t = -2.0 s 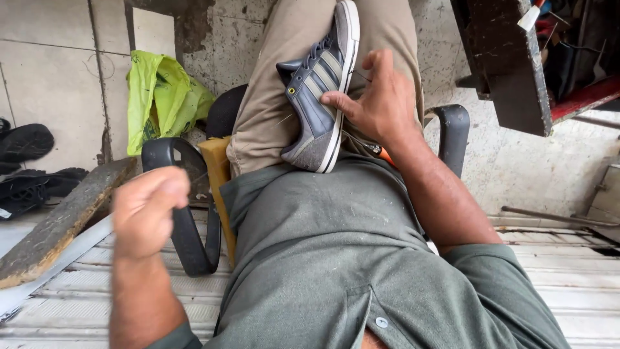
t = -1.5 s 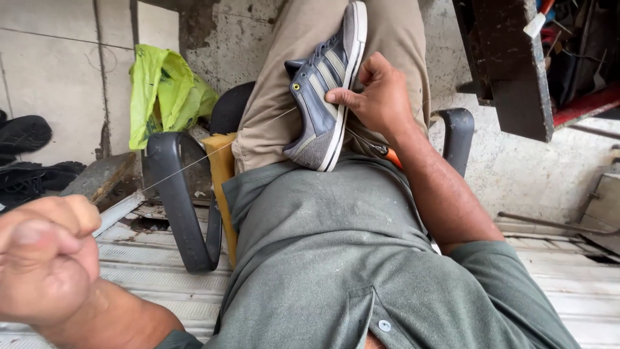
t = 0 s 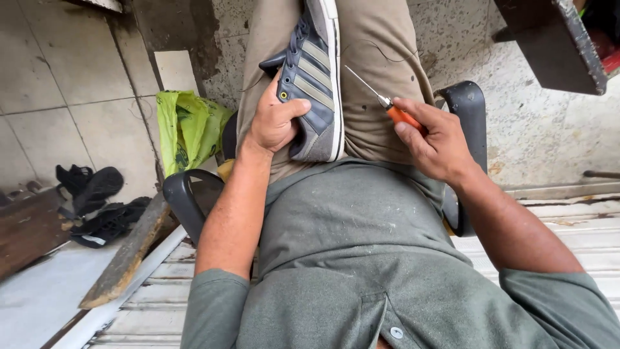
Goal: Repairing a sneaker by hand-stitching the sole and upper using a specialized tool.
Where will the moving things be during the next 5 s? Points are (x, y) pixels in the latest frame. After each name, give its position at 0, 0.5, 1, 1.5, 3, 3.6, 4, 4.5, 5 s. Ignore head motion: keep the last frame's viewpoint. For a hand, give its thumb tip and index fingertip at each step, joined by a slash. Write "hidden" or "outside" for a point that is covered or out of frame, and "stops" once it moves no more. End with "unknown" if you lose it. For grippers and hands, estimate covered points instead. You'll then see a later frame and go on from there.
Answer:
gray striped sneaker: (315, 80) (311, 77) (311, 77) (313, 78) (312, 78) (312, 58) (313, 52) stops
orange-handled stitching awl: (392, 110) (388, 104) (386, 101) (381, 96) (363, 54) (346, 25) (354, 26) (361, 27) (365, 32)
left hand: (312, 104)/(305, 65) (308, 106)/(300, 67) (309, 102)/(301, 66) (314, 96)/(311, 59) (299, 79)/(310, 60) (313, 74)/(318, 72) (314, 71)/(323, 67) (314, 64)/(321, 66) (316, 64)/(324, 62)
right hand: (398, 123)/(394, 98) (389, 115)/(383, 95) (391, 107)/(382, 89) (392, 105)/(381, 84) (397, 73)/(369, 54) (396, 65)/(365, 55) (400, 69)/(369, 59) (395, 67)/(366, 60) (394, 74)/(366, 63)

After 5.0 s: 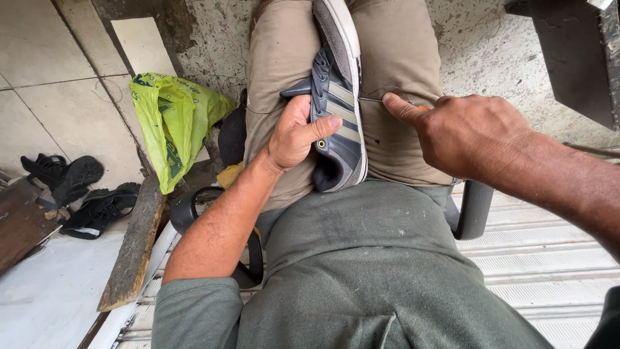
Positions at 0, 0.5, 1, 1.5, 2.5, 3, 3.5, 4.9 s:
gray striped sneaker: (337, 95) (340, 99) (342, 92) (374, 124) (405, 92) (397, 88) (399, 75) (351, 119)
orange-handled stitching awl: (405, 105) (402, 105) (399, 96) (428, 117) hidden hidden hidden (417, 101)
left hand: (341, 118)/(347, 108) (343, 119)/(349, 98) (341, 113)/(346, 97) (352, 130)/(360, 120) (358, 91)/(362, 79) (321, 97)/(320, 83) unknown
right hand: (423, 127)/(389, 99) (421, 126)/(385, 99) (398, 123)/(380, 90) (435, 124)/(421, 103) (440, 50)/(464, 54) (428, 60)/(442, 72) (418, 54)/(437, 66) (383, 96)/(399, 93)

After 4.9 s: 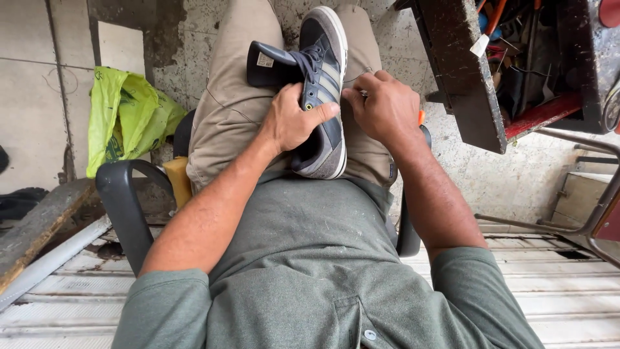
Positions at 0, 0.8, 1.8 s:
gray striped sneaker: (321, 92) (313, 96) (299, 104)
orange-handled stitching awl: (373, 97) (450, 137) (361, 176)
dark stitching thread: (349, 81) (364, 98) (352, 94)
left hand: (339, 109)/(317, 105) (328, 110)/(314, 91) (298, 115)/(305, 117)
right hand: (346, 93)/(359, 95) (411, 117)/(407, 129) (334, 96)/(343, 82)

